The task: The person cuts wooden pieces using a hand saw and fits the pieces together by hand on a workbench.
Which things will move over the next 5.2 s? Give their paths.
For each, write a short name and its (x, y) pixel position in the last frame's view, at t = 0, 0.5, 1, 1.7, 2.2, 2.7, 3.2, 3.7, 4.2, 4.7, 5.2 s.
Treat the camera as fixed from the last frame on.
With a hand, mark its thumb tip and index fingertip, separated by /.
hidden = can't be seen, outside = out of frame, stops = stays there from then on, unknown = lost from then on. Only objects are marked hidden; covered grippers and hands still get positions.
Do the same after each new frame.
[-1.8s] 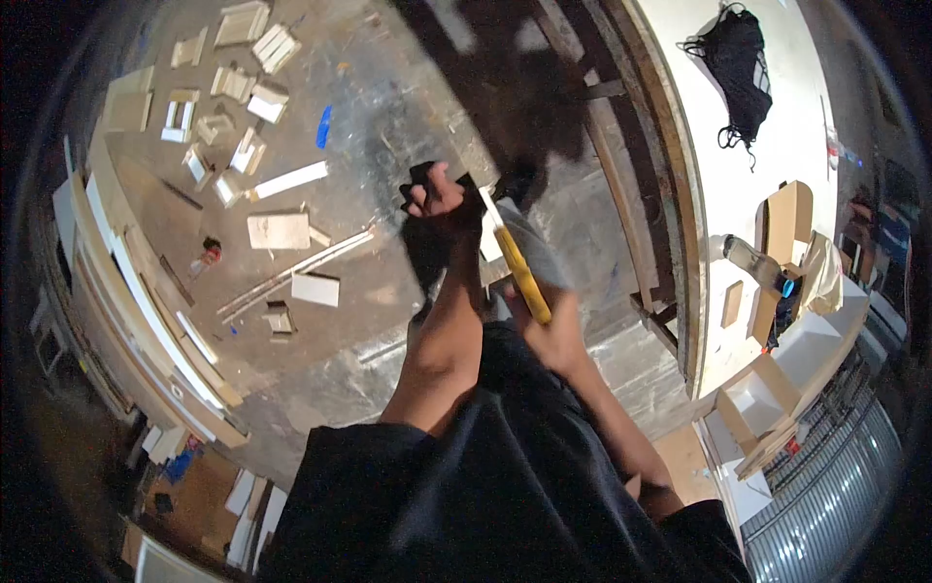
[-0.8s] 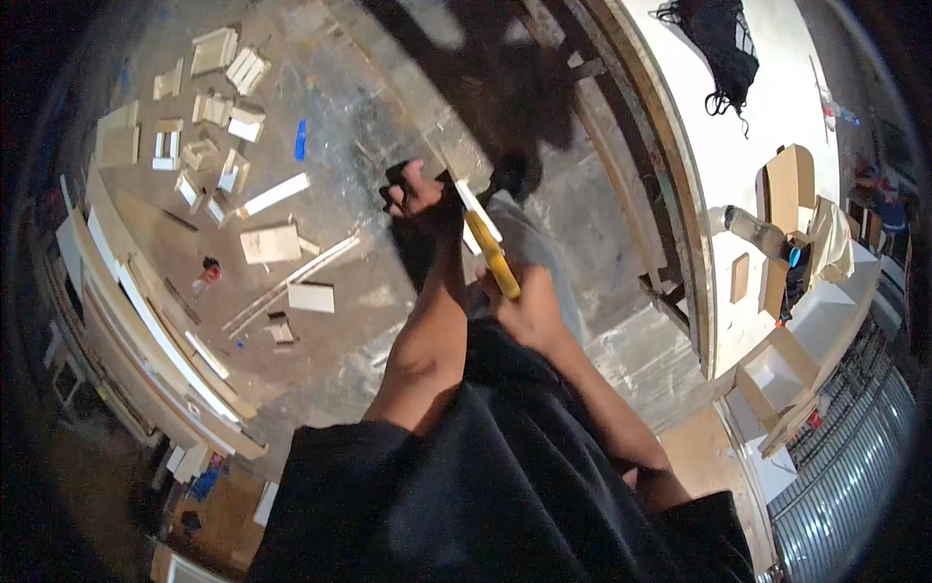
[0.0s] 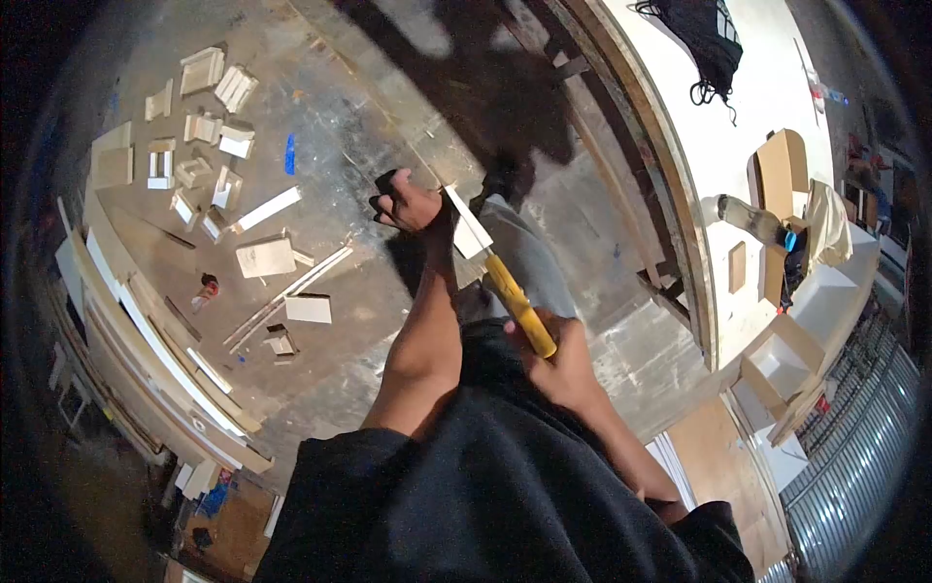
hand saw with yellow handle: (494, 264) (472, 233) (490, 251) (474, 231) (504, 277) (483, 250) (504, 262) (507, 274) (506, 278) (496, 277) (519, 303)
right hand: (512, 332)/(513, 320) (485, 286)/(494, 286) (506, 307)/(511, 304) (488, 286)/(490, 274) (511, 337)/(516, 329) (499, 301)/(505, 287) (519, 319)/(521, 307) (526, 334)/(531, 331) (525, 341)/(527, 329) (516, 333)/(520, 331) (532, 364)/(535, 363)

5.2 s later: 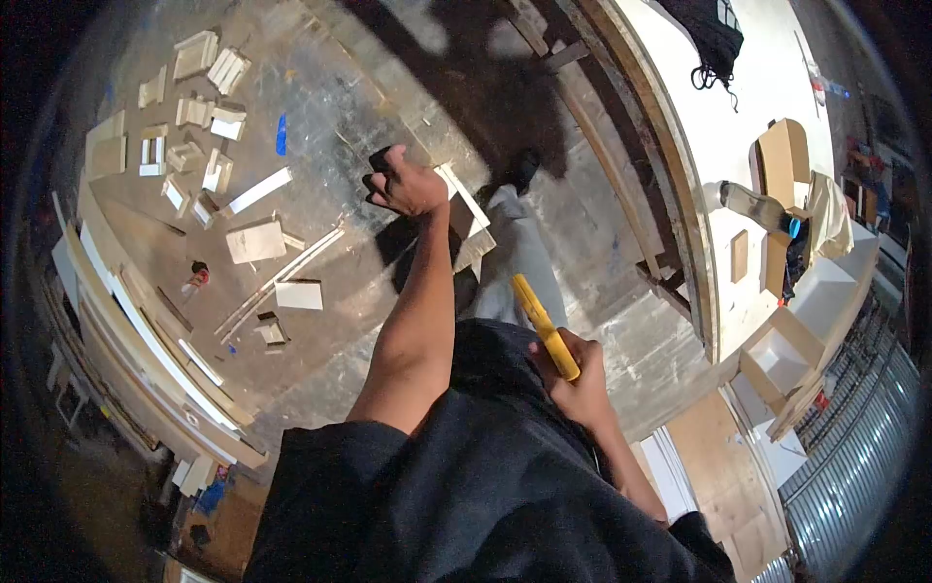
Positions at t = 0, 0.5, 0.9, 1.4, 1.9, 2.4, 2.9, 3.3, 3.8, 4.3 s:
hand saw with yellow handle: (518, 281) (500, 248) (513, 275) (525, 297) (501, 263) (526, 301) (505, 282) (523, 303) (513, 283) (525, 288)
right hand: (533, 347)/(536, 347) (519, 317)/(526, 317) (530, 341)/(532, 333) (541, 362)/(545, 360) (520, 320)/(527, 324) (541, 359)/(546, 359) (520, 340)/(520, 330) (537, 356)/(543, 358) (528, 339)/(533, 339) (543, 348)/(544, 345)

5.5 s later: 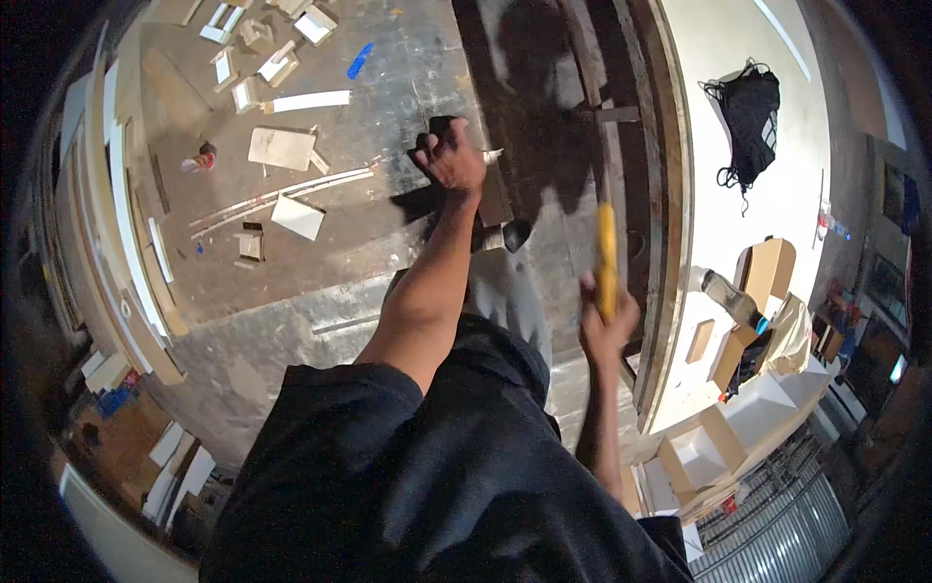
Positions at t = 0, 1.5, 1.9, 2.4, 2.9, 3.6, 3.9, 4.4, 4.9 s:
hand saw with yellow handle: (606, 219) (510, 190) (513, 195) (518, 197) (520, 190) (546, 177) (483, 173) (518, 190) (545, 195)
small white rectangular wooden board: (479, 187) (483, 191) (484, 191) (482, 193) (491, 190) (423, 216) (386, 219) (439, 189) (467, 155)
thin short white wooden offcut: hidden hidden hidden hidden (508, 179) (534, 165) (447, 175) (423, 215) (423, 215)
left hand: (465, 140)/(464, 123) (467, 143)/(464, 121) (466, 144)/(463, 120) (465, 146)/(462, 126) (496, 184)/(479, 178) (431, 216)/(434, 217) (392, 219)/(395, 214) (447, 194)/(445, 184) (482, 165)/(449, 138)
right hand: (588, 279)/(590, 278) (499, 197)/(500, 195) (504, 208)/(502, 205) (502, 205)/(503, 205) (508, 205)/(506, 204) (531, 205)/(539, 208) (475, 213)/(483, 206) (515, 215)/(518, 220) (535, 216)/(539, 216)

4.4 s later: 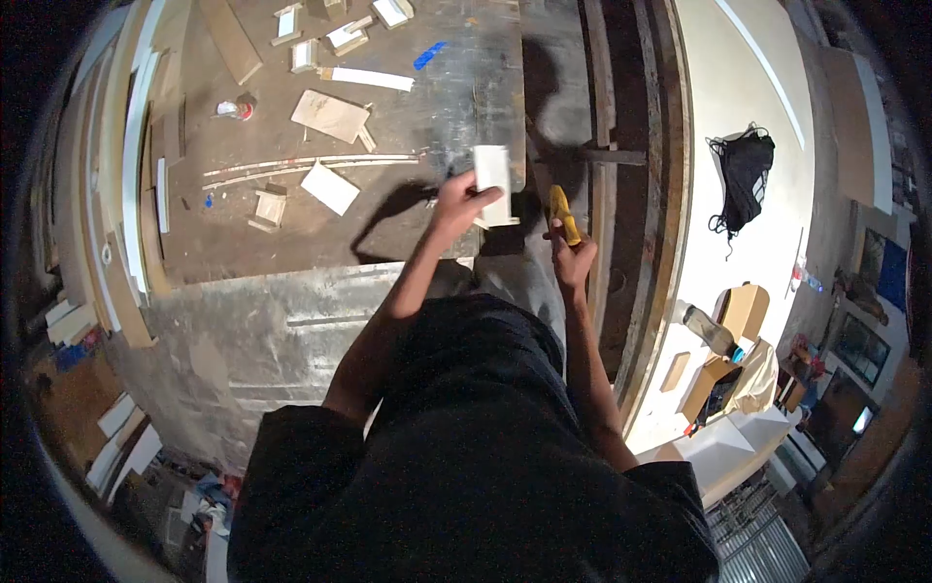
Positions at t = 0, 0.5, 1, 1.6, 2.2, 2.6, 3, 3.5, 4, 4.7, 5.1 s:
hand saw with yellow handle: (558, 201) (567, 213) (538, 178) (546, 177) (565, 213) (541, 202) (580, 223) (570, 207) (584, 203) (609, 184) (513, 175)
small white rectangular wooden board: (494, 185) (515, 163) (517, 161) (522, 162) (521, 159) (522, 156) (524, 161) (511, 163) (504, 167) (471, 232) (357, 258)
left hand: (501, 191)/(498, 183) (526, 175)/(502, 144) (526, 173)/(499, 132) (532, 129)/(526, 125) (521, 132)/(524, 123) (518, 138)/(524, 125) (518, 138)/(524, 126) (494, 138)/(498, 124) (519, 156)/(484, 136) (454, 211)/(451, 206) (334, 251)/(337, 245)
right hand: (553, 222)/(551, 228) (560, 229)/(561, 231) (527, 194)/(533, 202) (544, 196)/(543, 196) (570, 240)/(563, 247) (542, 222)/(543, 237) (586, 240)/(577, 260) (574, 230)/(572, 237) (584, 223)/(584, 228) (614, 232)/(609, 232) (561, 257)/(540, 254)

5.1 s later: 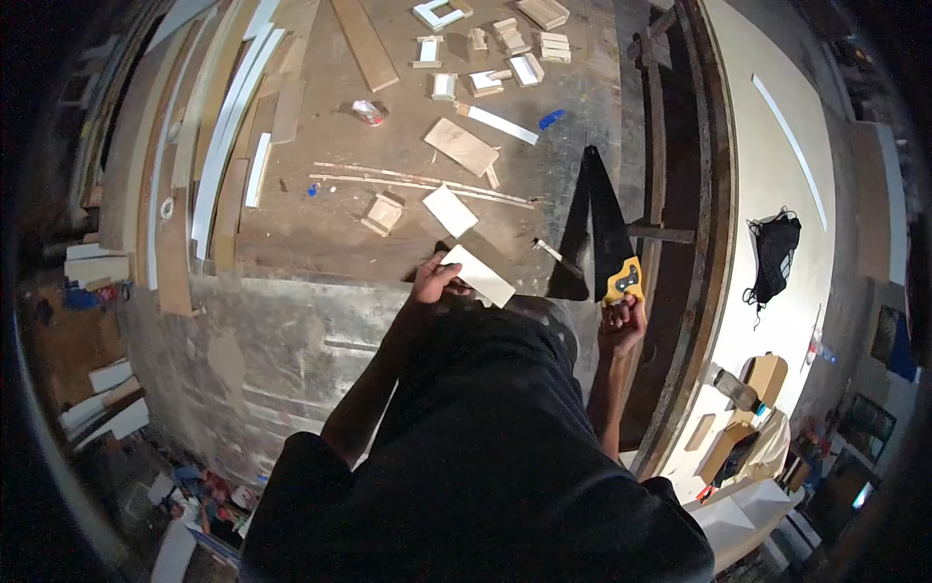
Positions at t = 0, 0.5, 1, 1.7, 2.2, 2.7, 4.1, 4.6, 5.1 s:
hand saw with yellow handle: (607, 233) (588, 234) (582, 216) stops
small white rectangular wooden board: (478, 275) (400, 264) (331, 223) (348, 210) (349, 207) (354, 208) stops
left hand: (458, 265)/(460, 261) (380, 278)/(364, 275) (329, 245)/(312, 255) (341, 227)/(336, 213) (343, 223)/(346, 205) (347, 223)/(349, 210) (351, 229)/(355, 210) (352, 226)/(355, 209) (353, 211)/(351, 208)
right hand: (645, 302)/(630, 297) (597, 290)/(592, 288) (588, 274)/(581, 296) (480, 231)/(483, 245) (408, 218)/(418, 217) (397, 221)/(403, 226) (391, 219)/(395, 224) stops

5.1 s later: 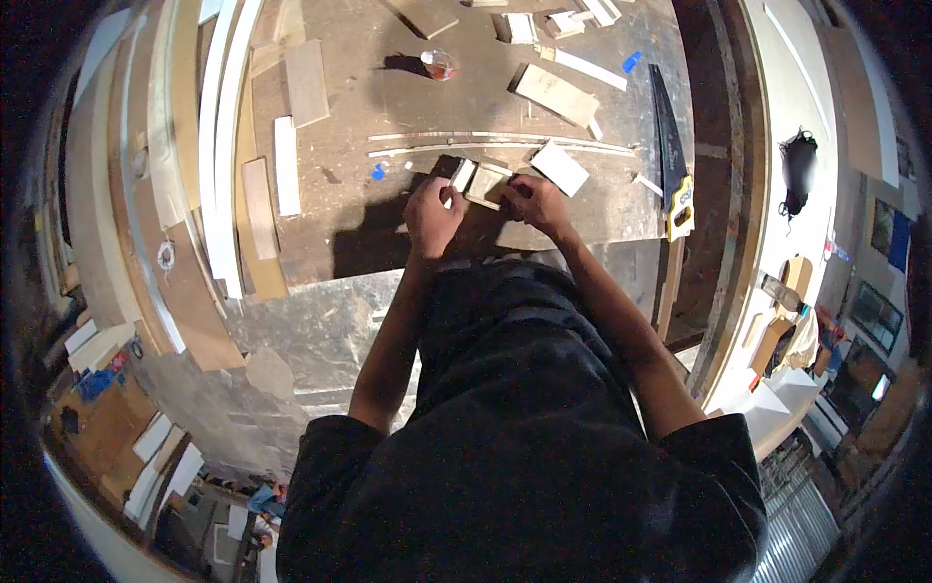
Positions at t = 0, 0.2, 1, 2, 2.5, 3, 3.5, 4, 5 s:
hand saw with yellow handle: (671, 160) (671, 160) (671, 160) (676, 156) (762, 192) (753, 199) (725, 179) (702, 169) (700, 164)
small white rectangular wooden board: (459, 179) (447, 185) (639, 217) (700, 200) (697, 182) (733, 195) (712, 195) (700, 191) (695, 191)
left hand: (456, 188)/(449, 185) (438, 190)/(433, 185) (634, 214)/(626, 208) (696, 196)/(692, 192) (692, 172)/(690, 174) (730, 198)/(721, 199) (709, 197)/(695, 168) (706, 196)/(705, 181) (697, 165)/(702, 149)
right hand: (506, 188)/(509, 191) (504, 191)/(507, 192) (657, 211)/(648, 208) (696, 215)/(697, 215) (768, 247)/(767, 249) (746, 214)/(748, 219) (728, 200)/(728, 192) (706, 188)/(705, 183) (701, 191)/(705, 181)

